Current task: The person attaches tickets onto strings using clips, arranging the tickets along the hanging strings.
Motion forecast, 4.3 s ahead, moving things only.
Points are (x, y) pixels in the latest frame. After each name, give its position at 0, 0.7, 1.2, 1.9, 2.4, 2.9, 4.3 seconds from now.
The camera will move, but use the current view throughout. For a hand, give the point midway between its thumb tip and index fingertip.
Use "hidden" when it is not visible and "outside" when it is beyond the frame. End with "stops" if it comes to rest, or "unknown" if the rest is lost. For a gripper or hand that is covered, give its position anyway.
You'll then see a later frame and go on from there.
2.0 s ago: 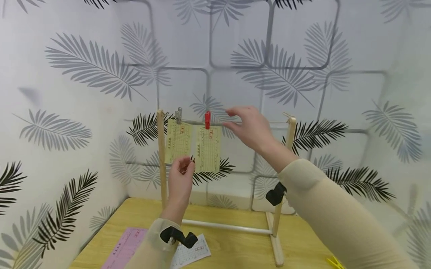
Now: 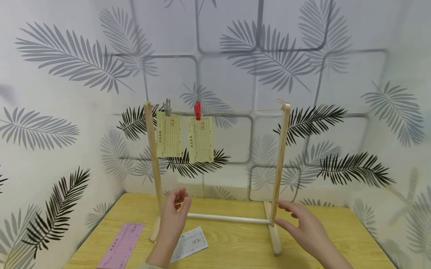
left hand: (191, 190) (194, 201) (193, 207) (192, 214) (190, 218) (188, 222) (187, 229)
right hand: (272, 205) (293, 224) (305, 235) (317, 245) (322, 250) (326, 256) (322, 259)

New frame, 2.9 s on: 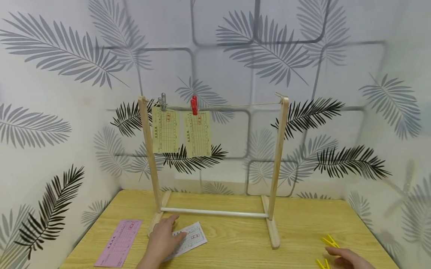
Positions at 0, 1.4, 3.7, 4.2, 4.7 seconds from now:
white paper ticket: (187, 240) (185, 241) (192, 227) (190, 224) (190, 220)
yellow plastic clip: (323, 264) (323, 264) hidden hidden (322, 252)
left hand: (187, 218) (185, 225) (187, 216) (185, 213) (185, 209)

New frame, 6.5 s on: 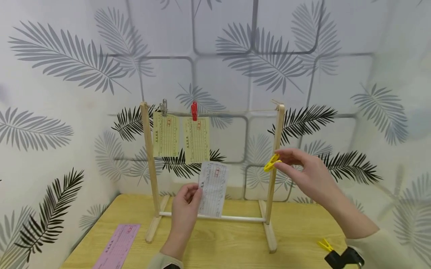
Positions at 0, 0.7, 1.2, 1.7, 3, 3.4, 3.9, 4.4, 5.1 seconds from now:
white paper ticket: (212, 189) (217, 179) (217, 175) (217, 166) (220, 149) (220, 147) stops
yellow plastic clip: (271, 162) (246, 123) (236, 109) (226, 104) (223, 110) stops
left hand: (204, 184) (207, 174) (208, 170) (208, 163) (211, 149) (212, 147) stops
right hand: (270, 158) (246, 120) (235, 107) (225, 101) (221, 105) (220, 107) stops

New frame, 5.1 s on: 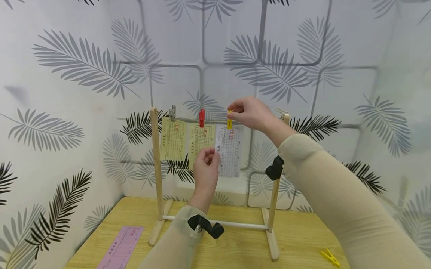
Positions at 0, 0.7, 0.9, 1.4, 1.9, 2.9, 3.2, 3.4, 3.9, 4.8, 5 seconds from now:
left hand: (219, 150) (217, 153) (215, 156) (214, 162) (209, 173) (200, 193) (195, 195) (194, 199) (184, 204) (158, 212) (153, 213)
right hand: (228, 115) (232, 115) (235, 116) (248, 128) (261, 161) (278, 217) (281, 226) (284, 230) (289, 237) stops

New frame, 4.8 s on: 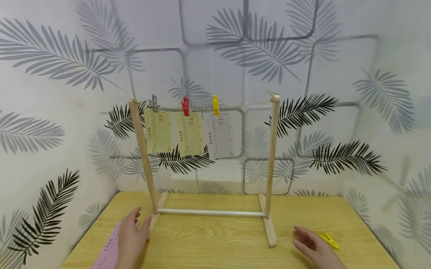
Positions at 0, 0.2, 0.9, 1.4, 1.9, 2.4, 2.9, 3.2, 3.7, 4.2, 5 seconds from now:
pink paper ticket: (110, 250) (110, 250) (110, 250) (110, 250) (110, 250) (110, 250) (119, 241) (120, 240) (120, 240) (120, 240) (124, 238)
left hand: (152, 206) (147, 208) (134, 215) (129, 221) (128, 224) (129, 227) (130, 227) (129, 228) (131, 230) (129, 226) (133, 217)
right hand: (287, 224) (288, 224) (293, 222) (311, 220) (323, 222) (328, 226) (328, 231) stops

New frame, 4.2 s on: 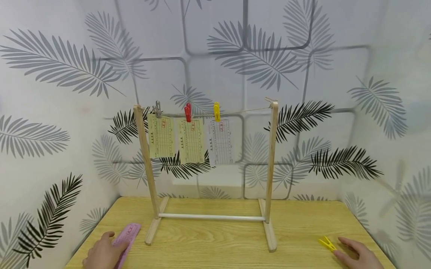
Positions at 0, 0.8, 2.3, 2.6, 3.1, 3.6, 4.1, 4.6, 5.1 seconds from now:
pink paper ticket: (125, 241) (129, 237) (126, 233) (127, 231) (128, 229) stops
yellow plastic clip: (327, 244) (327, 244) (327, 244) (327, 244) (327, 244) (328, 244) (327, 244) (323, 246) (316, 248)
left hand: (130, 230) (134, 221) (130, 221) (131, 220) stops
right hand: (326, 236) (326, 236) (325, 238) (324, 238) (322, 236) (317, 237) (318, 239) (317, 241) (317, 237)

